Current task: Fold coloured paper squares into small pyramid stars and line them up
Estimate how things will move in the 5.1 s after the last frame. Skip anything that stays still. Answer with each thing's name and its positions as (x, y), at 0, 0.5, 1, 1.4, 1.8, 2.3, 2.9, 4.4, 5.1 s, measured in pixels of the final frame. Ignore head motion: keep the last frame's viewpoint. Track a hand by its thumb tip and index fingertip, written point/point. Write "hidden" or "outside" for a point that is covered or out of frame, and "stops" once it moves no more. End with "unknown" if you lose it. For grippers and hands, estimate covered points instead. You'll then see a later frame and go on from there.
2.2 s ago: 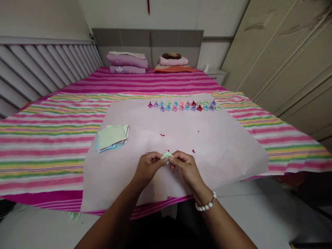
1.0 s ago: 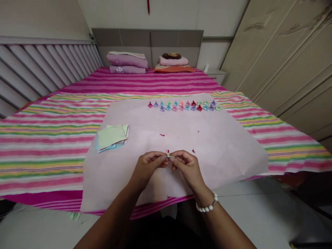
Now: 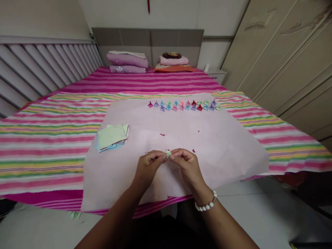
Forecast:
small light green origami star: (168, 154) (167, 156) (165, 160) (168, 157) (167, 158) (169, 158) (169, 160) (160, 141) (160, 137)
left hand: (167, 156)/(168, 157) (168, 156)/(162, 157) (164, 157)/(161, 157) (169, 162)/(169, 155) (166, 159)/(168, 159) (167, 160)/(168, 160) (167, 157)/(165, 163) (161, 136)/(158, 144) (157, 136)/(158, 136)
right hand: (170, 156)/(173, 157) (169, 156)/(173, 153) (167, 163)/(166, 157) (170, 159)/(169, 156) (169, 161)/(170, 156) (170, 160)/(172, 160) (172, 156)/(173, 161) (163, 141)/(163, 140) (163, 139)/(163, 139)

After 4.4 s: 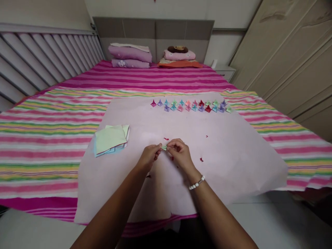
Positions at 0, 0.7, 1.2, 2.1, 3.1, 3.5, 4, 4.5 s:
small light green origami star: (164, 147) (164, 140) (163, 144) (164, 143) (163, 143) (164, 143) stops
left hand: (165, 142)/(161, 150) (161, 140)/(161, 141) (162, 146)/(163, 143) (161, 145)/(164, 146) (160, 145)/(162, 145) (159, 145)/(161, 144) (159, 145)/(164, 144) (162, 147)/(164, 145)

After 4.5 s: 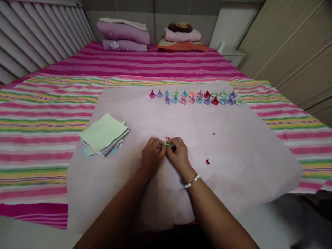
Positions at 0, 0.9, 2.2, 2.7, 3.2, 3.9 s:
small light green origami star: (167, 145) (165, 145) (163, 121) (159, 101) stops
left hand: (162, 146)/(164, 145) (163, 147)/(165, 146) (159, 147)/(161, 140) (158, 151)/(164, 146) (159, 151)/(165, 148) (121, 142)/(114, 133)
right hand: (168, 145)/(166, 145) (168, 145)/(164, 145) (169, 127)/(165, 127) (163, 103)/(160, 105) (161, 104)/(160, 103) (163, 148)/(161, 149)

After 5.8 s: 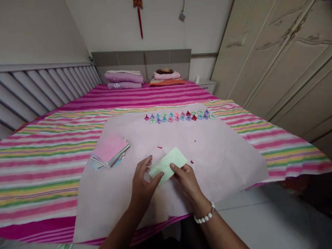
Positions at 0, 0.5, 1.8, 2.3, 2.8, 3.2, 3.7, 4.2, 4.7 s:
light green paper square: (169, 165) (162, 167) (156, 169) (161, 172) (166, 181) (165, 183) (170, 186) (165, 183) (166, 183)
left hand: (161, 172)/(152, 157) (151, 163)/(154, 162) (165, 180)/(167, 173) (161, 175)/(163, 173) (165, 183)/(164, 180) (162, 181)/(164, 171) (168, 180)/(166, 179) (163, 177)/(164, 177) (164, 177)/(163, 176)
right hand: (170, 163)/(170, 166) (174, 167)/(175, 167) (165, 179)/(168, 179) (164, 181)/(165, 181) (170, 172)/(173, 173) (170, 176)/(171, 166) (167, 173)/(170, 172) (173, 167)/(169, 168) (169, 174)/(168, 169)

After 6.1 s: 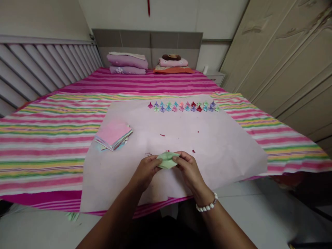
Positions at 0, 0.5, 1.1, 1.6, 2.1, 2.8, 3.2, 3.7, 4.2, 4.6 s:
left hand: (165, 158)/(167, 159) (161, 151)/(166, 158) (166, 161)/(162, 152) (164, 162)/(160, 154) (165, 161)/(159, 151) (166, 160)/(165, 158) (162, 163)/(167, 162) (166, 164)/(167, 159) (167, 164)/(167, 156) (166, 162)/(167, 159)
right hand: (173, 156)/(172, 157) (171, 159)/(173, 162) (169, 161)/(171, 163) (168, 161)/(170, 163) (168, 162)/(170, 162) (169, 159)/(169, 161) (172, 159)/(172, 163) (176, 156)/(173, 160) (170, 160)/(173, 160) (169, 160)/(172, 159)

